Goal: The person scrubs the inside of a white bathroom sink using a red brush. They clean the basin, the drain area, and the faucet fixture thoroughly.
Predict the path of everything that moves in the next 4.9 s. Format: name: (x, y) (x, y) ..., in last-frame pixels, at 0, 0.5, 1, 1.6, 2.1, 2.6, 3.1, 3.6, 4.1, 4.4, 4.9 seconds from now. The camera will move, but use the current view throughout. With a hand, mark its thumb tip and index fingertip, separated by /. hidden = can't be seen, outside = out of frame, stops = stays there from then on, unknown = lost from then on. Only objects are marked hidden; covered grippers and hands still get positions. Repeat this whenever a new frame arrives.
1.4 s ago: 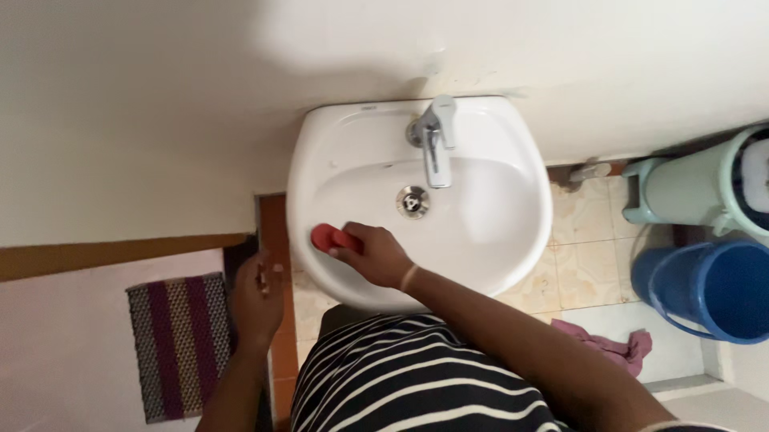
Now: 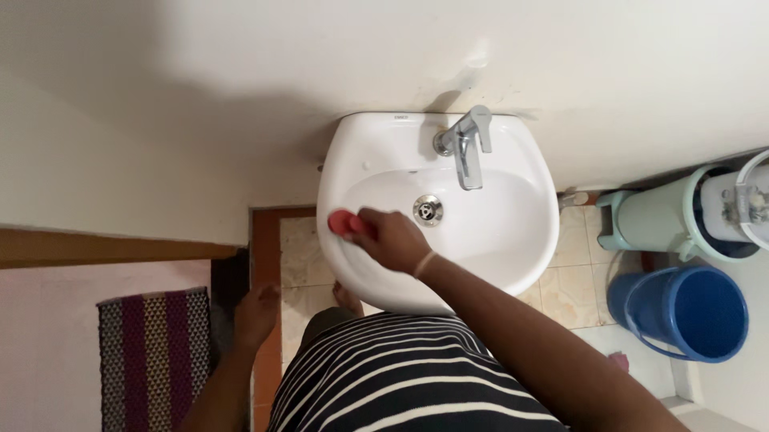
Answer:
red scrub brush: (356, 226) (360, 216) (358, 236) (361, 222) (362, 222) (384, 248) (435, 233) (447, 225) (459, 196) (470, 140) (454, 121)
left hand: (280, 290)/(274, 285) (291, 260)/(284, 257) (275, 238)/(267, 235) (284, 231)/(277, 223) (271, 251)/(262, 243) (275, 254)/(269, 245) (271, 267)/(262, 259) (272, 273)/(264, 266) (272, 281)/(260, 275) (277, 290)/(264, 286) (275, 303)/(265, 307)
right hand: (346, 236)/(358, 226) (349, 230)/(361, 221) (350, 245)/(361, 235) (352, 236)/(362, 225) (352, 231)/(363, 219) (374, 257)/(381, 246) (424, 241)/(431, 232) (442, 230)/(454, 228) (447, 202)/(460, 197) (460, 154)/(474, 130) (445, 125)/(437, 108)

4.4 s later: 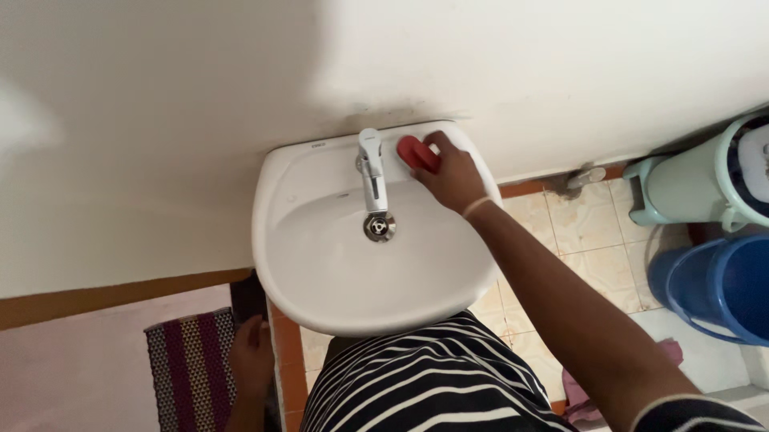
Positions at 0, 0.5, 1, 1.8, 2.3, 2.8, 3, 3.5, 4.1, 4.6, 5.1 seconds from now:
red scrub brush: (424, 157) (402, 142) (397, 144) (413, 140) (405, 143) (423, 145) (414, 144) (416, 142) (431, 142) (402, 142) (426, 143)
left hand: (266, 323)/(257, 319) (267, 335)/(262, 338) (273, 350)/(265, 350) (275, 356)/(266, 354) (274, 352)/(265, 353) (272, 360)/(262, 362) (273, 359)/(265, 360) (276, 361)/(266, 359) (281, 355)/(272, 354) stops
right hand: (415, 173)/(427, 146) (394, 147)/(383, 131) (390, 149)/(376, 141) (412, 146)/(399, 138) (393, 159)/(373, 149) (414, 163)/(390, 146) (406, 162)/(381, 145) (402, 157)/(383, 140) (419, 155)/(399, 139) (387, 152)/(371, 141) (413, 151)/(394, 141)

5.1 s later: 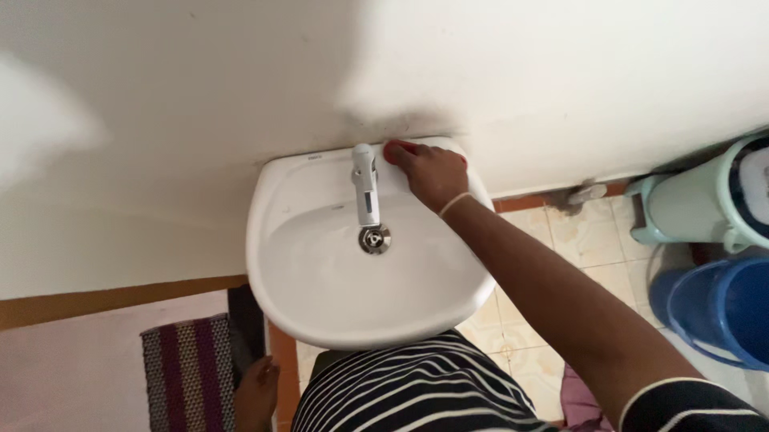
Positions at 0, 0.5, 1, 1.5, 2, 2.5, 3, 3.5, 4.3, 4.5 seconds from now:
red scrub brush: (416, 152) (394, 151) (404, 154) (384, 163) (407, 161) (419, 161) (403, 264) (303, 204) (339, 152) (332, 153)
left hand: (274, 360)/(266, 361) (284, 352)/(276, 357) (283, 357)/(276, 358) (293, 365)/(285, 364) (298, 366)/(290, 366) (292, 364)/(283, 366) (218, 330)/(216, 328) (288, 244)/(281, 204) (315, 165)/(333, 145) (311, 160)/(329, 142)
right hand: (403, 160)/(384, 150) (379, 163)/(366, 152) (387, 152)/(377, 142) (386, 166)/(375, 147) (403, 169)/(418, 140) (412, 168)/(420, 139) (390, 253)/(400, 242) (311, 219)/(311, 197) (353, 268)/(338, 267) (348, 280)/(338, 277)

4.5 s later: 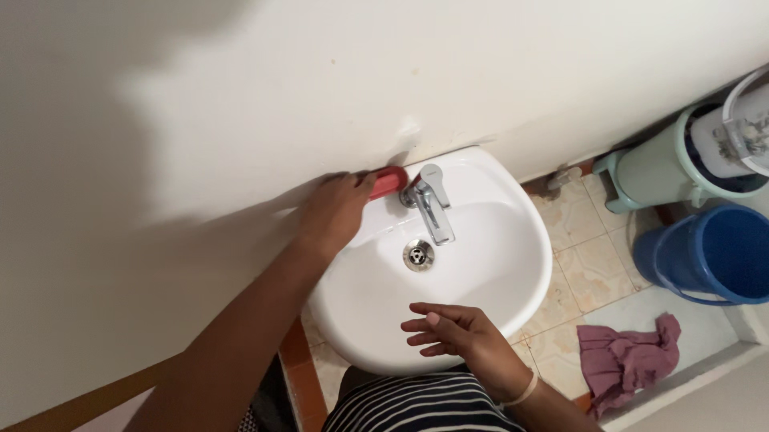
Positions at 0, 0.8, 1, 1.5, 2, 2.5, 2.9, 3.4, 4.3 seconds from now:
left hand: (357, 195)/(371, 175) (366, 193)/(377, 170) (362, 197)/(370, 175) (367, 195)/(377, 174) (360, 195)/(370, 178) (365, 188)/(372, 170) (366, 200)/(364, 177) (395, 194)/(365, 193) (392, 194)/(379, 191)
right hand: (431, 312)/(410, 309) (435, 336)/(416, 326) (435, 337)/(417, 326) (427, 343)/(411, 332) (423, 345)/(406, 335) (422, 352)/(407, 340) (421, 356)/(406, 343) (417, 353)/(401, 339) (412, 356)/(396, 339)

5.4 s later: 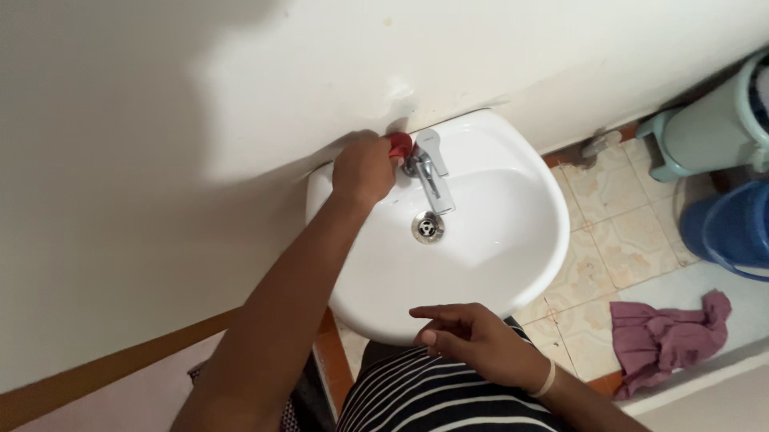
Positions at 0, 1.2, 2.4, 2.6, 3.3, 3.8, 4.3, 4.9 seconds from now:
red scrub brush: (390, 150) (380, 152) (376, 153) (395, 147) (381, 175) (391, 165) (388, 161) (379, 182)
left hand: (400, 163)/(385, 159) (390, 163)/(371, 157) (388, 166)/(368, 163) (404, 160)/(386, 157) (393, 165)/(382, 178) (399, 171)/(395, 171) (397, 168)/(376, 170) (387, 194)/(380, 191)
right hand: (425, 335)/(410, 316) (429, 333)/(416, 312) (426, 339)/(412, 318) (427, 338)/(413, 319) (439, 328)/(424, 307) (442, 327)/(427, 308) (438, 336)/(424, 318) (441, 331)/(427, 313)

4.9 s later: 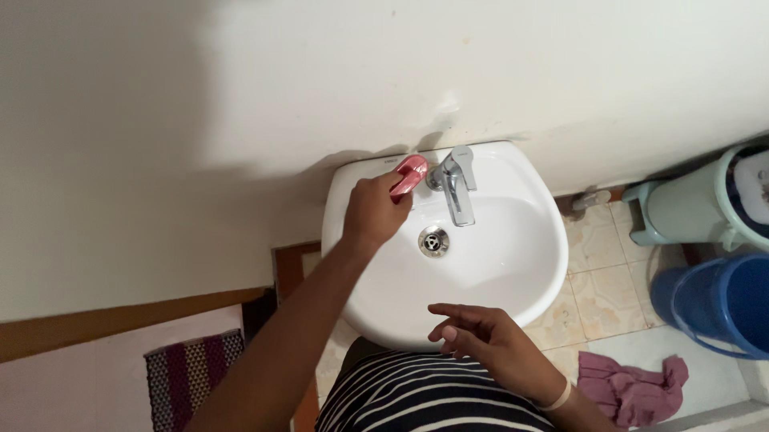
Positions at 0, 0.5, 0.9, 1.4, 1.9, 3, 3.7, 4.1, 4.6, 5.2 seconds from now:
red scrub brush: (402, 181) (407, 194) (404, 188) (407, 183) (431, 247) (462, 192) (455, 193) (456, 206) (421, 221) (407, 224)
left hand: (408, 194)/(402, 189) (411, 205)/(402, 198) (408, 196)/(398, 181) (415, 192)/(404, 181) (416, 234)/(438, 235) (392, 280)/(408, 281) (416, 304)/(415, 298) (418, 305)/(412, 297) (399, 317)/(397, 310) (361, 320)/(364, 312)
right hand: (444, 329)/(429, 312) (449, 327)/(432, 311) (453, 328)/(437, 310) (455, 328)/(439, 311) (448, 289)/(457, 256) (462, 199)/(459, 172) (464, 200)/(449, 175) (460, 213)/(457, 188) (419, 234)/(421, 205) (406, 236)/(407, 206)

